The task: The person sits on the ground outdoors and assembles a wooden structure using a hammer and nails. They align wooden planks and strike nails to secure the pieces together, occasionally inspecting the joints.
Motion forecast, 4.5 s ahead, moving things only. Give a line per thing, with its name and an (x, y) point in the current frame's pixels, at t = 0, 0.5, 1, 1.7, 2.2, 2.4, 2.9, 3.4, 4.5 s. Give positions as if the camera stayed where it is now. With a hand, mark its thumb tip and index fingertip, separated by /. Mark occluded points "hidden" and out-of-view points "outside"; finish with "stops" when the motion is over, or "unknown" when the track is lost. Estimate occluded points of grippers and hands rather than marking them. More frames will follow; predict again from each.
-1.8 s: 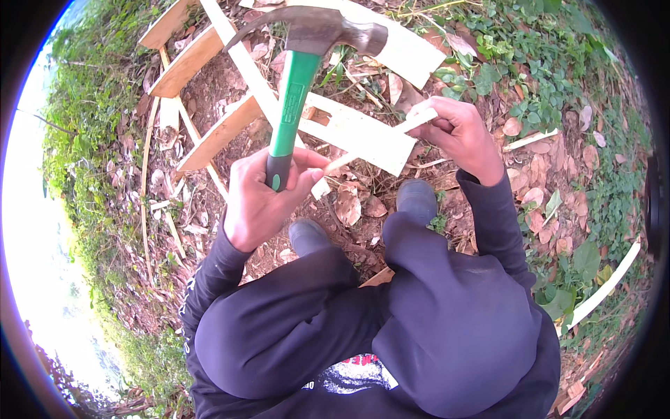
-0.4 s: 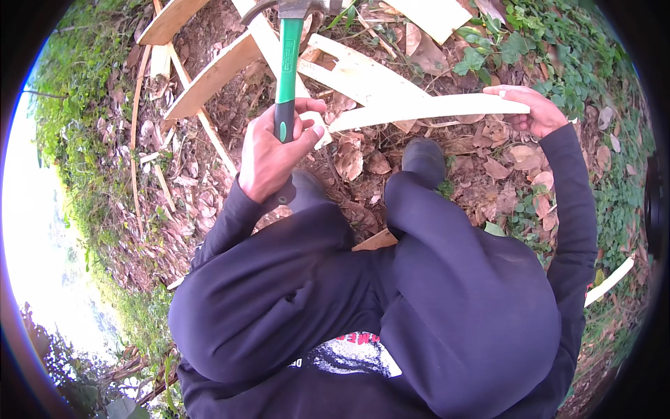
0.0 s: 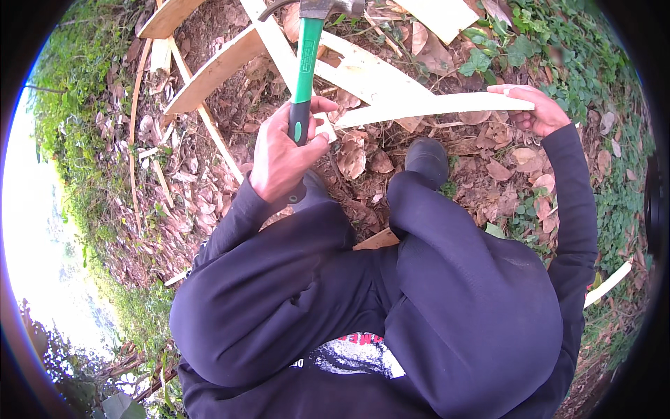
claw hammer with green and black handle: (309, 54) (322, 57) (367, 89) (321, 125) (312, 141) (314, 140) (316, 140) (319, 137) (331, 136)
loose wooden plank: (431, 106) (435, 105) (429, 118) (400, 126) (391, 118) (388, 117) (388, 118) (393, 119) (386, 126)
small metal nail: hidden hidden hidden hidden (485, 74) (480, 76) (467, 71) (462, 72) hidden
left hand: (324, 136)/(317, 134) (345, 134)/(340, 116) (357, 149)/(355, 139) (324, 168)/(327, 154) (313, 176)/(319, 162) (313, 176)/(319, 163) (313, 176)/(318, 163) (316, 175)/(321, 162) (319, 176)/(322, 162)
right hand: (508, 91)/(492, 90) (505, 94)/(488, 94) (502, 80)/(488, 92) (517, 113)/(511, 91) (498, 78)/(495, 71) (496, 68)/(489, 63) (481, 65)/(474, 61) (473, 69)/(469, 63) (461, 78)/(451, 71)

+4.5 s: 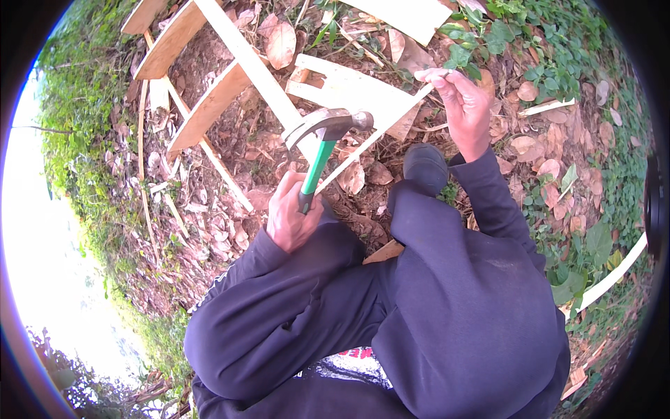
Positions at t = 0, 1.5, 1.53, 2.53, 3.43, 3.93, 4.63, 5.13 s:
claw hammer with green and black handle: (322, 157) (408, 48) (409, 41) (419, 21) (432, 31) (436, 32) (425, 19) (432, 23)
loose wooden plank: (371, 139) (355, 162) (356, 159) (369, 145) (372, 146) (372, 150) (384, 147) (383, 150)
left hand: (316, 197)/(317, 182) (398, 120)/(385, 80) (408, 111)/(397, 70) (427, 72)/(409, 64) (432, 81)/(414, 70) (436, 87)/(414, 76) (438, 86)/(416, 80) (439, 85)/(418, 80)
right hand: (436, 78)/(426, 74) (430, 85)/(426, 79) (430, 84)/(425, 78) (426, 92)/(430, 81) (426, 92)/(429, 79) (424, 92)/(427, 85) stops

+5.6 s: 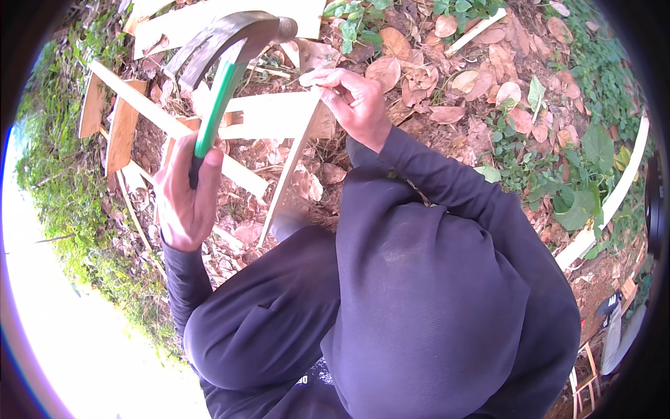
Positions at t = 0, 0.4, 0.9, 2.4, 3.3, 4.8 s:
claw hammer with green and black handle: (220, 94) (244, 127) (249, 122) (262, 152) (273, 200) (190, 199)
loose wooden plank: (291, 162) (285, 162) (283, 163) (288, 150) (276, 181) (294, 234)
left hand: (216, 146)/(213, 140) (233, 174)/(228, 158) (241, 178)/(234, 165) (289, 184)/(269, 159) (272, 216)/(260, 198) (233, 222)/(219, 227)
right hand: (322, 92)/(321, 89) (326, 89)/(321, 81) (325, 90)/(319, 83) (312, 94)/(308, 84) (241, 103)/(243, 100) (333, 188)/(322, 186)

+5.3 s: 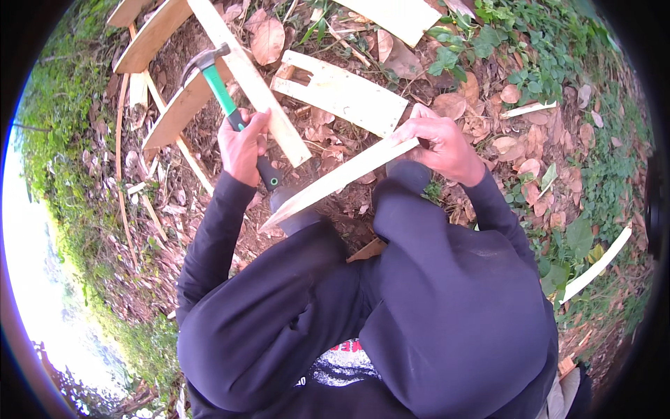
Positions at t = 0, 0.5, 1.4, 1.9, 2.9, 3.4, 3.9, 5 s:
claw hammer with green and black handle: (221, 92) outside outside outside (284, 11) (287, 10) (292, 20) (291, 22)
loose wooden plank: (340, 178) (278, 138) (273, 134) (281, 138) (318, 146) (318, 142) (316, 150) (320, 152)
wooden frame with slats: (183, 103) (179, 24) (174, 30) (186, 30) (213, 58) (216, 58) (218, 62) (217, 64)
left hand: (265, 111)/(247, 118) (205, 21)/(204, 26) (188, 7)/(200, 10) (212, 6)/(226, 6) (319, 38)/(303, 44) (325, 38)/(306, 43) (329, 37)/(319, 43) (335, 38)/(326, 45)
right hand: (404, 152)/(400, 143) (323, 121)/(318, 103) (273, 84)/(264, 66) (291, 89)/(280, 61) (369, 95)/(365, 81) (381, 88)/(372, 74) (391, 87)/(379, 76) (396, 87)/(384, 75)

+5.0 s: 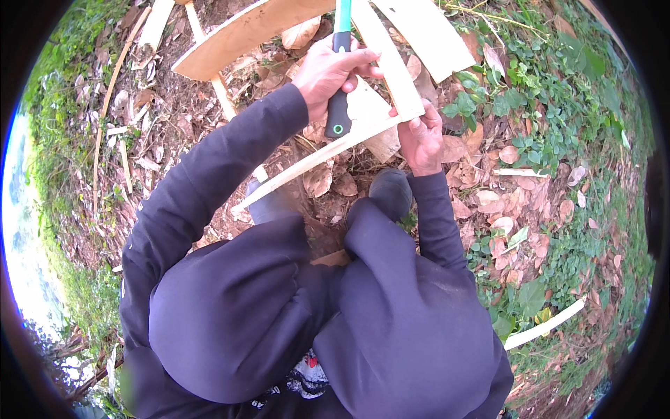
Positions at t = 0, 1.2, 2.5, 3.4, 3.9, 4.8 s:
claw hammer with green and black handle: (343, 21) (273, 88) (346, 128) (348, 140) (287, 71) (224, 150)
loose wooden plank: (319, 157) (328, 151) (338, 149) (329, 149) (313, 158) (317, 156)
wooden frame with slats: (246, 31) (269, 16) (267, 23) (256, 29) (248, 33) (254, 34)
left hand: (379, 55)/(366, 56) (233, 135)/(227, 129) (315, 161)/(316, 142) (310, 166)/(311, 150) (277, 138)/(245, 136) (259, 168)/(244, 173)
right hand: (415, 121)/(407, 105) (397, 126)/(397, 109) (382, 136)/(391, 101) (364, 138)/(376, 102) (372, 135)/(386, 100) (380, 136)/(391, 116)

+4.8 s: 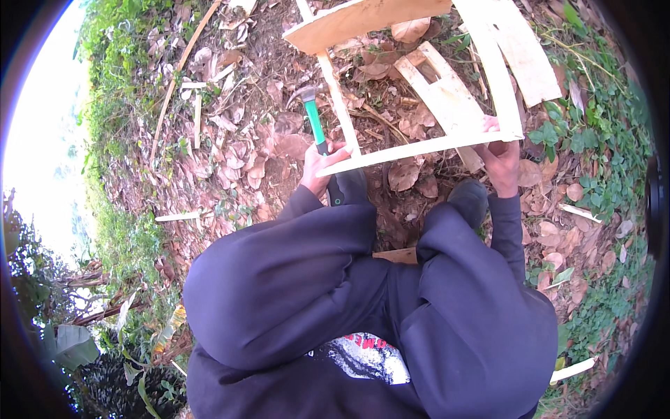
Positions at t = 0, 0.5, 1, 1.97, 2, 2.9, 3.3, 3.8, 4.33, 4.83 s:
claw hammer with green and black handle: (315, 124) (267, 121) (456, 121) (479, 144) (477, 143) (488, 147) (495, 105) (492, 125) (493, 150) (496, 138)
loose wooden plank: (410, 151) (406, 147) (406, 142) (421, 144) (422, 146) (431, 145) (429, 138) (431, 136) (437, 144) (444, 137)
wooden frame with slats: (366, 18) (363, 13) (379, 10) (386, 11) (387, 14) (382, 13) (374, 1) (375, 11) (378, 12) (372, 10)
left hand: (348, 149)/(331, 151) (275, 143)/(284, 153) (425, 143)/(440, 114) (436, 157)/(455, 128) (435, 160)/(456, 132) (439, 158)/(457, 128) (460, 142)/(476, 93) (450, 144)/(470, 114) (445, 160)/(469, 126) (448, 156)/(469, 122)
right hand: (473, 146)/(487, 129) (466, 141)/(477, 108) (463, 138)/(477, 102) (465, 137)/(476, 102) (465, 139)/(475, 103) (471, 140)/(481, 107) (470, 140)/(479, 102) (470, 134)/(477, 100) (468, 139)/(475, 102) (468, 141)/(473, 110)

